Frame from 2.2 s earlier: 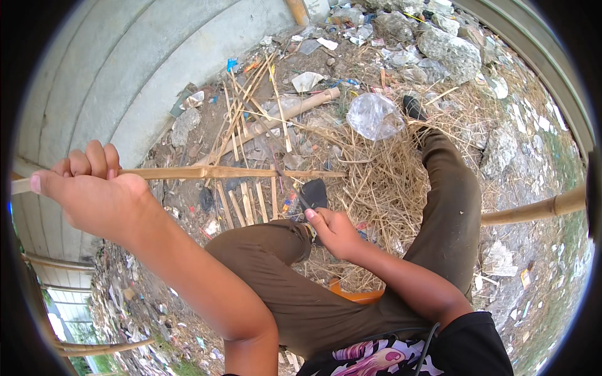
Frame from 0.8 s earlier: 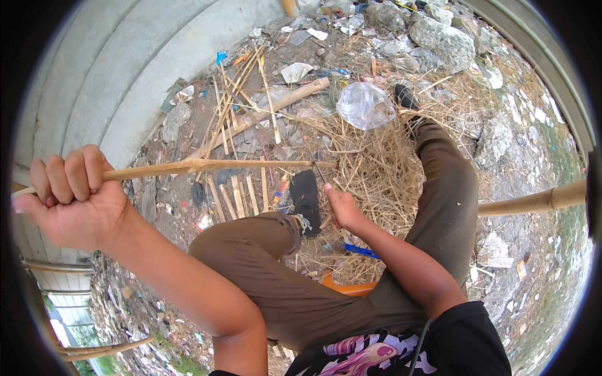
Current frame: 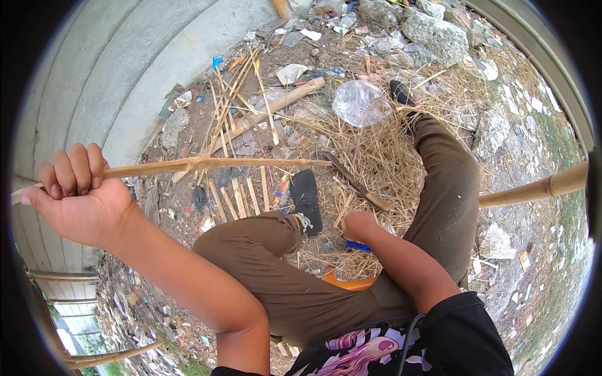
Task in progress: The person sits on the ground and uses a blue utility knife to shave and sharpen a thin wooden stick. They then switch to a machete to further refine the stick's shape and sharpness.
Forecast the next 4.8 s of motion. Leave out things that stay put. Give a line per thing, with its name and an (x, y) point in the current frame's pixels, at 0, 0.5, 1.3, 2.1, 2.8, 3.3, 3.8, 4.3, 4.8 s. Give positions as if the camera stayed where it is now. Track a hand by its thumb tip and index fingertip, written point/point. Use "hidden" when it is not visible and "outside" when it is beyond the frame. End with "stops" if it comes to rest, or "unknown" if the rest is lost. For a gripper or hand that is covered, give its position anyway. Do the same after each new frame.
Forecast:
long thin bamboo stick: (169, 166) (164, 245) (266, 275) (343, 273) (407, 243) (407, 247) (411, 249) (399, 263) (386, 278)
blue utility knife: (357, 246) (345, 238) (330, 340) (484, 223) (496, 207) (475, 290) (432, 307) (418, 306) (423, 312)
right hand: (352, 233)/(354, 224) (356, 242)/(355, 236) (326, 215)/(333, 191) (469, 175)/(464, 176) (454, 155)/(448, 160) (453, 236)/(454, 238) (427, 262)/(444, 259) (413, 265)/(434, 266) (413, 266)/(433, 266)

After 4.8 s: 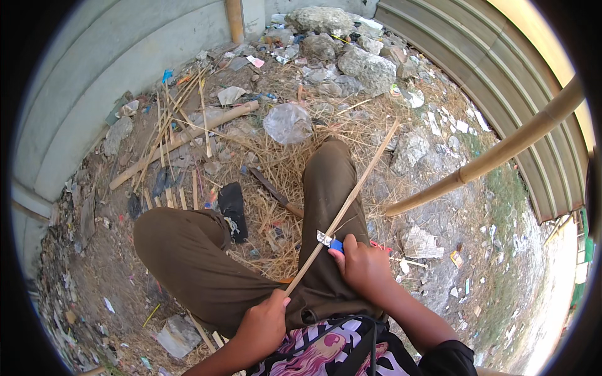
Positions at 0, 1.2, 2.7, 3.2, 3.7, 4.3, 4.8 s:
long thin bamboo stick: (309, 262) (314, 236) (308, 260) (304, 268) (325, 221) (317, 242) (309, 253)
blue utility knife: (335, 245) (336, 238) (337, 239) (346, 233) (329, 239) (337, 240) (337, 242)
left hand: (287, 303)/(283, 302) (298, 270)/(300, 278) (274, 320)/(277, 300) (249, 340)/(250, 325) (304, 256)/(312, 263) (300, 275)/(304, 285) (271, 314)/(274, 319)

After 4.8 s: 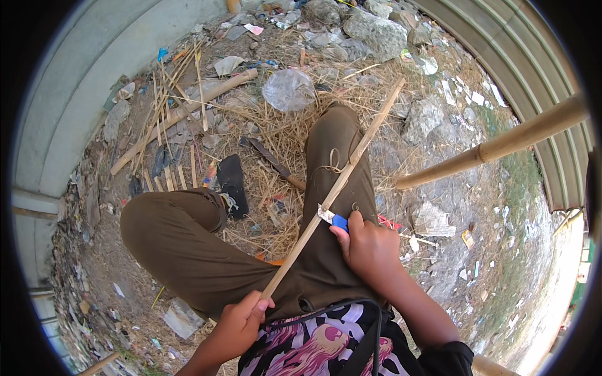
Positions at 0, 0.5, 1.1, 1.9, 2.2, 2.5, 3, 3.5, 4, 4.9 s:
long thin bamboo stick: (308, 234) (301, 250) (313, 232) (318, 223) (317, 226) (308, 241) (310, 231) (331, 195) (316, 217) (330, 202)
blue utility knife: (339, 222) (339, 225) (335, 220) (341, 220) (349, 215) (355, 213) (353, 210) (336, 216) (341, 215) (332, 217)
left hand: (265, 301)/(270, 306) (250, 328)/(257, 332) (286, 272)/(286, 275) (301, 254)/(296, 248) (276, 279)/(274, 270) (253, 305)/(248, 296) (266, 282)/(263, 274) (315, 221)/(308, 218) (292, 253)/(287, 248) (308, 238)/(306, 241)
right hand: (330, 231)/(357, 233) (329, 231)/(356, 233) (331, 227)/(353, 232) (337, 224)/(360, 229) (344, 221)/(365, 227) (347, 219)/(368, 225) (346, 217)/(367, 225) (330, 224)/(354, 230) (333, 222)/(356, 229) (327, 226)/(350, 230)

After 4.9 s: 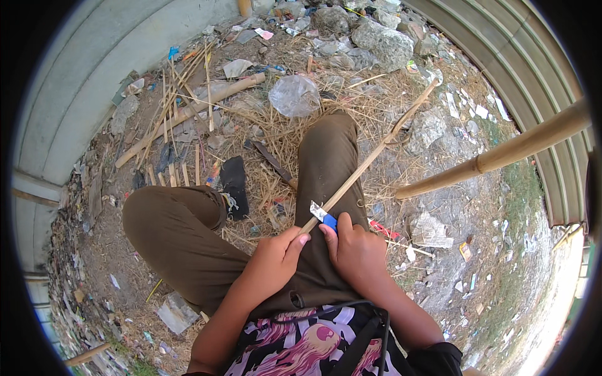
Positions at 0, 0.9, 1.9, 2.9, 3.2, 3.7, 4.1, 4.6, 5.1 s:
long thin bamboo stick: (327, 207) (303, 248) (314, 225) (329, 205) (324, 212) (311, 244) (310, 236) (316, 224) (310, 236)
blue utility knife: (328, 221) (341, 220) (342, 218) (332, 221) (328, 227) (353, 211) (344, 218) (336, 225) (333, 229)
left hand: (303, 240)/(302, 243) (243, 312)/(251, 316) (286, 261)/(285, 248) (309, 230)/(309, 236) (296, 246)/(300, 252) (263, 298)/(269, 301) (273, 278)/(277, 279) (299, 249)/(290, 254) (280, 275)/(281, 276)
right hand: (323, 229)/(346, 235) (334, 225)/(356, 234) (338, 223)/(357, 231) (327, 228)/(349, 233) (323, 234)/(348, 236) (339, 223)/(360, 230) (338, 224)/(358, 232) (328, 232)/(352, 236) (323, 236)/(350, 238)

